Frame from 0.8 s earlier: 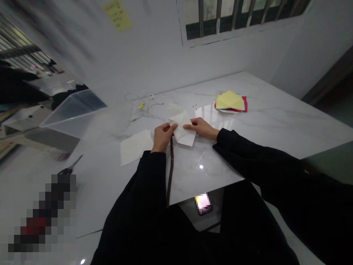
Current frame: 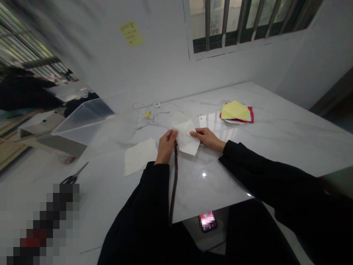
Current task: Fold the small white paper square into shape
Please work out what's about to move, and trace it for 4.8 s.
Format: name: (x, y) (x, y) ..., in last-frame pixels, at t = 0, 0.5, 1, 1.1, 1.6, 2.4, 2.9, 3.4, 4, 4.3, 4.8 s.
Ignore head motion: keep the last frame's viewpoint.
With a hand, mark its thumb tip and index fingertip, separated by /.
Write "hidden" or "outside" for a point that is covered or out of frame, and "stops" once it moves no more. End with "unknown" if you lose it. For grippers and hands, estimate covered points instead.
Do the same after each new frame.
left hand: (179, 130)/(180, 131) (174, 129)/(175, 135) (177, 133)/(172, 126) (175, 135)/(169, 128) (171, 131)/(166, 133) (182, 133)/(177, 128) (184, 135)/(180, 130) (185, 135)/(182, 131) (187, 136)/(184, 131) (189, 137)/(186, 132) (189, 137)/(186, 133)
right hand: (189, 133)/(188, 136) (189, 133)/(191, 138) (189, 133)/(194, 139) stops

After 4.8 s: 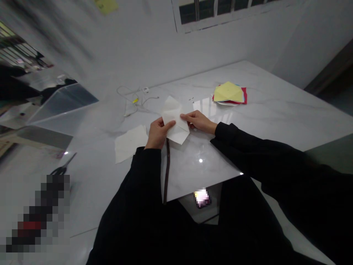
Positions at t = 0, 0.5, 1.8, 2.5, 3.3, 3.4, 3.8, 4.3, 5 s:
creased white origami paper: (175, 120) (171, 117) (181, 113) (180, 114) (179, 116) (179, 118) (178, 120) (178, 122) (181, 112)
left hand: (178, 122)/(175, 118) (174, 119)/(171, 116) (174, 123)/(172, 108) (179, 121)/(172, 112) (177, 117)/(175, 118) (174, 116)/(174, 121) (170, 114)/(170, 120) (165, 113)/(163, 118) (178, 119)/(176, 116)
right hand: (179, 114)/(186, 124) (177, 120)/(189, 128) (182, 112)/(184, 115) (179, 117)/(180, 119) (178, 121)/(180, 123) (178, 122)/(179, 123) (178, 125)/(179, 125) (178, 127)/(181, 127) (179, 116)/(182, 115)

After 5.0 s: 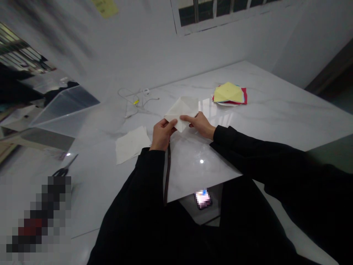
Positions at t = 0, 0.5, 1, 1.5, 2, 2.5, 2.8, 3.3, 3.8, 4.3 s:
creased white origami paper: (181, 113) (179, 117) (176, 118) (178, 119) (178, 120) (178, 119) (178, 121) (179, 123) (176, 120) (172, 119)
right hand: (179, 117)/(182, 116) (185, 110)/(189, 110) (180, 111)/(182, 112) (178, 120)/(180, 122) (179, 121)/(180, 122) (179, 121)/(180, 122) (178, 121)/(180, 123) (182, 107)/(184, 118) (179, 114)/(186, 125) (177, 122)/(184, 130)

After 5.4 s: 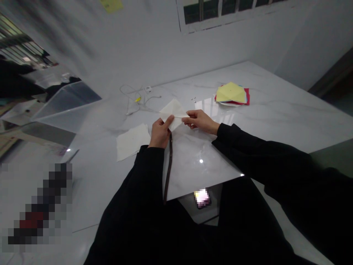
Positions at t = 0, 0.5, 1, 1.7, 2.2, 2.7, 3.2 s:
creased white origami paper: (174, 113) (172, 114) (172, 114) (177, 117) (173, 115) (178, 119) (180, 120)
left hand: (175, 115)/(174, 115) (175, 115)/(173, 115) (175, 116)/(172, 116) (179, 117)/(178, 118) (175, 115)/(173, 117) (180, 119)/(178, 118) (183, 121)/(181, 121)
right hand: (180, 120)/(185, 122) (180, 115)/(186, 122) (183, 108)/(185, 110) (180, 117)/(184, 120) (179, 118)/(183, 127) (182, 112)/(184, 121) (178, 120)/(180, 121)

